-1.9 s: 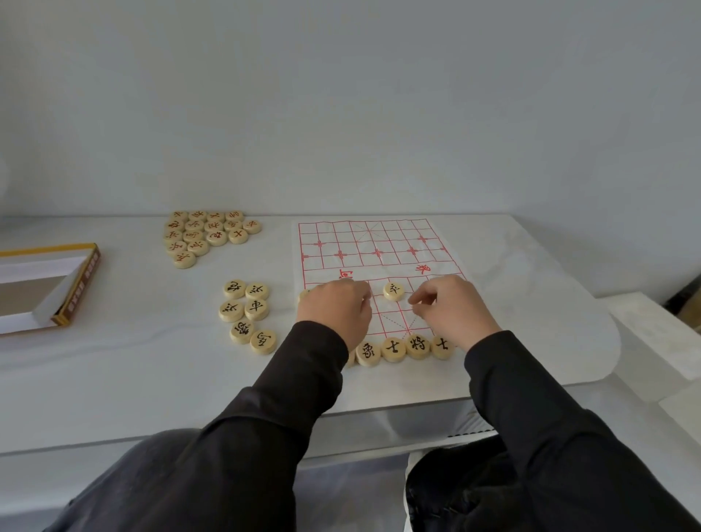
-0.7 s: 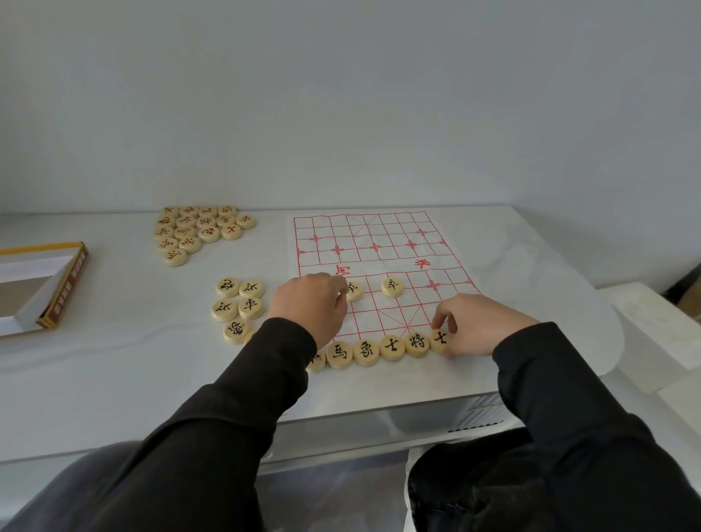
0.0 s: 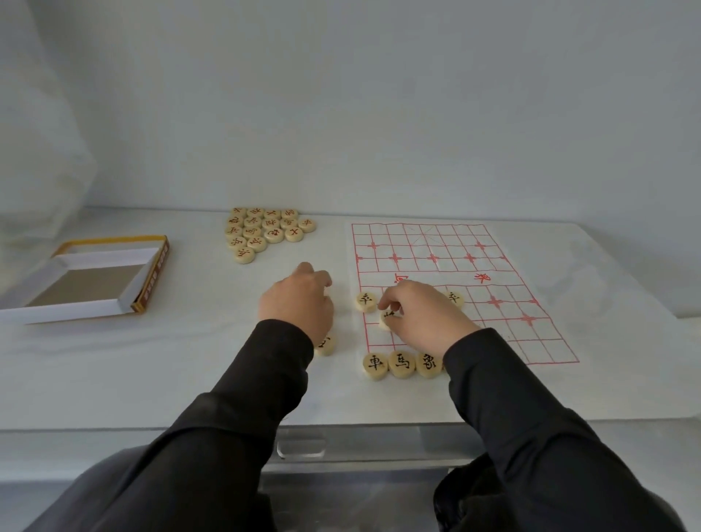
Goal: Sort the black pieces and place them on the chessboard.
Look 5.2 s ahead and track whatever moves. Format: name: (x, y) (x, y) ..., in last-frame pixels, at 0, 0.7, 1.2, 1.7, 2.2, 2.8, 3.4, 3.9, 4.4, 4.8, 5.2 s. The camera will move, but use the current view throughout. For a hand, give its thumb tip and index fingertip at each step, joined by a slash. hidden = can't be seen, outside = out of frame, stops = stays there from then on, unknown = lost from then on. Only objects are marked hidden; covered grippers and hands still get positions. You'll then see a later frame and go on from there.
black soldier chess piece: (314, 292) (314, 292) (324, 297) (356, 281) (458, 254) (492, 289) (493, 299) stops
left hand: (324, 283)/(328, 268) (283, 348)/(290, 274) (274, 308)/(288, 274) (303, 287)/(314, 261) (382, 290)/(401, 264) (387, 295)/(405, 273) (387, 292)/(405, 271) (387, 293)/(405, 272) (386, 292)/(404, 271) (347, 286)/(362, 265) (282, 275)/(298, 262)
right hand: (386, 311)/(375, 302) (341, 297)/(313, 267) (333, 298)/(303, 275) (342, 280)/(336, 263) (462, 251)/(449, 235) (494, 278)/(494, 280) (501, 284)/(500, 287) (488, 296)/(486, 280) (482, 289)/(487, 277) (431, 259)/(431, 254) (365, 261)/(361, 255)

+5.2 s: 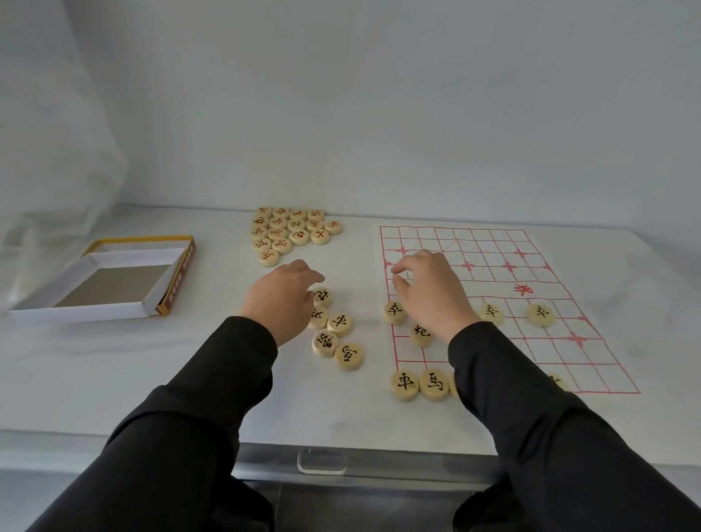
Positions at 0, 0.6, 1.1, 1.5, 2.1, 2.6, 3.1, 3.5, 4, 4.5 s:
black chariot chess piece: (340, 324) (339, 322) (352, 301) (381, 279) (481, 317) (563, 344) (615, 357) (651, 385) (656, 394) hidden
left hand: (308, 281)/(325, 268) (298, 301)/(327, 279) (300, 292)/(326, 278) (319, 280)/(339, 270) (430, 330)/(443, 312) (509, 351)/(502, 338) (567, 366)/(560, 342) (589, 373)/(585, 349) (591, 374)/(590, 347) (552, 355)/(552, 330)
right hand: (397, 269)/(392, 262) (330, 326)/(331, 302) (347, 303)/(350, 287) (373, 292)/(382, 272) (481, 311)/(472, 294) (559, 335)/(543, 320) (606, 350)/(598, 342) (644, 369)/(636, 371) (651, 374)/(639, 370) (605, 332)/(592, 320)

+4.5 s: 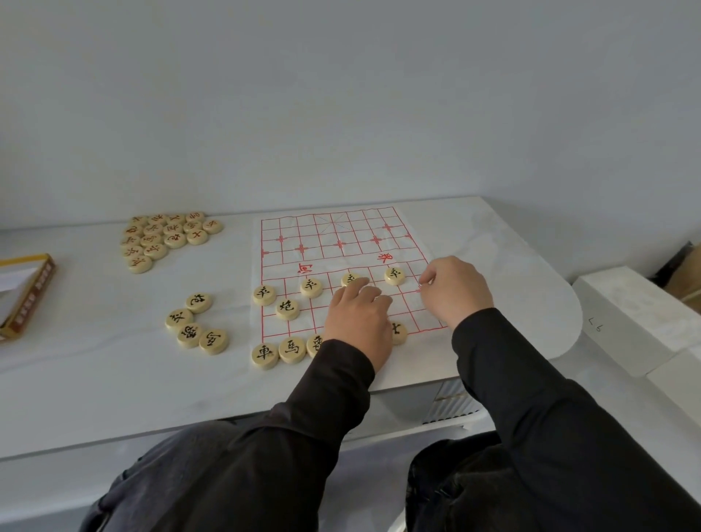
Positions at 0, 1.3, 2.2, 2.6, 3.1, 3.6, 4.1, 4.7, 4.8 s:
black horse chess piece: (214, 340) (214, 340) (212, 313) (239, 296) (248, 289) (257, 292) (322, 280) (424, 292) (431, 300)
black soldier chess piece: (179, 320) (175, 322) (173, 336) (181, 336) (201, 328) (212, 329) (293, 295) (370, 298) (376, 300)
black elephant chess piece: (189, 335) (189, 335) (194, 350) (204, 341) (211, 342) (219, 337) (301, 291) (377, 303) (383, 305)
left hand: (386, 304)/(391, 284) (153, 329)/(179, 299) (203, 365)/(192, 311) (199, 348)/(195, 319) (207, 337)/(221, 301) (224, 340)/(223, 313) (307, 302)/(299, 272) (385, 302)/(375, 270) (391, 303)/(380, 271)
right hand: (427, 278)/(423, 271) (232, 294)/(226, 299) (207, 319)/(209, 305) (241, 292)/(228, 293) (248, 285)/(244, 281) (268, 293)/(254, 283) (326, 278)/(312, 265) (412, 293)/(418, 285) (419, 300)/(423, 293)

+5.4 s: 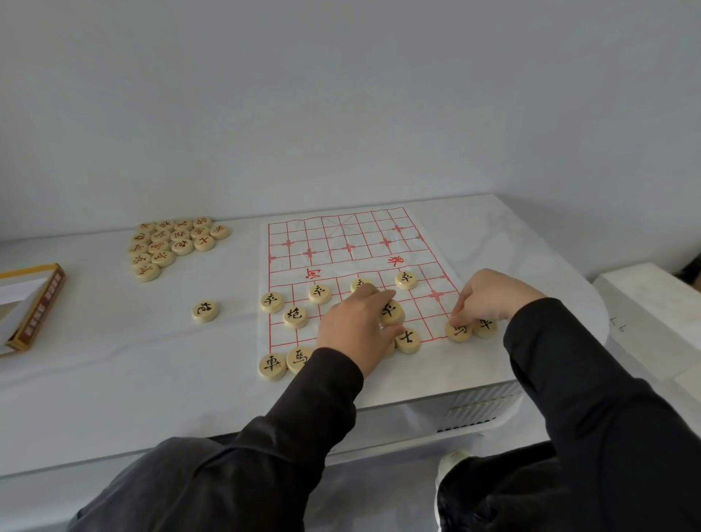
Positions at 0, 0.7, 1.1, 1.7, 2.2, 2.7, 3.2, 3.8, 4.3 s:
black soldier chess piece: (390, 313) (386, 310) (381, 302) (384, 298) (388, 295) (426, 255) (446, 260) (448, 274) hidden
black elephant chess piece: (398, 317) (394, 314) (390, 309) (374, 307) (383, 308) (381, 300) (373, 292) (374, 291) (372, 280)
left hand: (405, 315)/(394, 278) (401, 312)/(388, 273) (396, 307)/(379, 269) (398, 306)/(382, 253) (396, 310)/(381, 257) (389, 305)/(378, 261) (385, 297)/(377, 260) (386, 293)/(379, 260) (387, 284)/(368, 244)
right hand: (447, 321)/(455, 314) (448, 315)/(451, 307) (423, 282)/(422, 285) (385, 299)/(386, 294) (390, 299)/(388, 293) (427, 253)/(425, 250) (449, 250)/(446, 247) (455, 260)/(455, 265) (388, 264)/(390, 279)

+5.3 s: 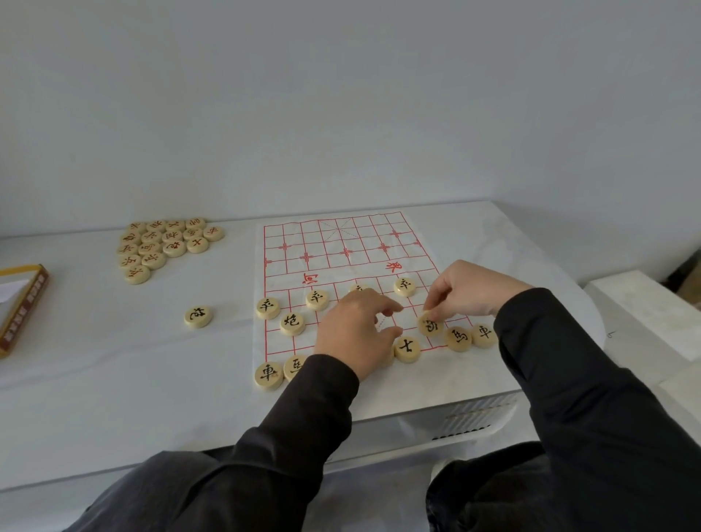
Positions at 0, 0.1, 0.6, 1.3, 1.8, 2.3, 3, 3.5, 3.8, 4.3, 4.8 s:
black elephant chess piece: (430, 324) (435, 334) (433, 342) stops
black cannon chess piece: (198, 316) (198, 316) (198, 316) (198, 316) (198, 316) (198, 316) (192, 321) (201, 324) (271, 306) (351, 294) (442, 291)
left hand: (402, 319)/(404, 299) (415, 335)/(409, 317) (419, 347)/(414, 322) (420, 341)/(413, 310) (326, 294)/(325, 274) (212, 301)/(211, 272) (169, 339)/(160, 307) (175, 325)/(175, 310) (235, 299)/(241, 279) (321, 303)/(329, 280) (333, 305)/(343, 280)
right hand: (423, 316)/(420, 313) (426, 325)/(422, 323) (425, 332)/(419, 329) (412, 320)/(406, 319) (351, 280)/(340, 285) (280, 281)/(264, 279) (171, 329)/(189, 305) (191, 328)/(182, 303) (265, 317)/(258, 289) (344, 301)/(339, 279) (439, 301)/(427, 278)

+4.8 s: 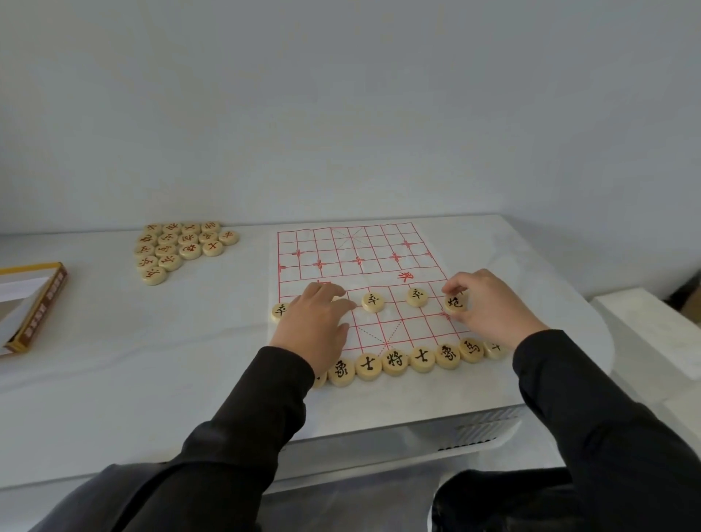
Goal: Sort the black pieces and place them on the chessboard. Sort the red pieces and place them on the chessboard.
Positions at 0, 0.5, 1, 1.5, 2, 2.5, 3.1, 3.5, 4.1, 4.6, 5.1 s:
bunch of red chess pieces: (179, 246) (179, 246) (179, 246) (179, 246) (179, 246) (179, 246) (185, 251) (197, 272) (210, 287) stops
left hand: (349, 312)/(358, 288) (349, 312)/(358, 288) (343, 310)/(351, 288) (284, 293)/(288, 272) (230, 282)/(225, 255) (192, 281)/(179, 244) (131, 281)/(114, 266) (145, 281)/(128, 269) (167, 280)/(154, 269) (194, 330)/(176, 264) (183, 324)/(159, 257)
right hand: (452, 312)/(440, 289) (452, 313)/(435, 289) (426, 299)/(412, 278) (330, 287)/(318, 274) (261, 279)/(251, 262) (191, 254)/(185, 227) (131, 261)/(132, 248) (151, 292)/(147, 275) (168, 257)/(167, 248) (201, 240)/(208, 242) (182, 236)/(177, 233)

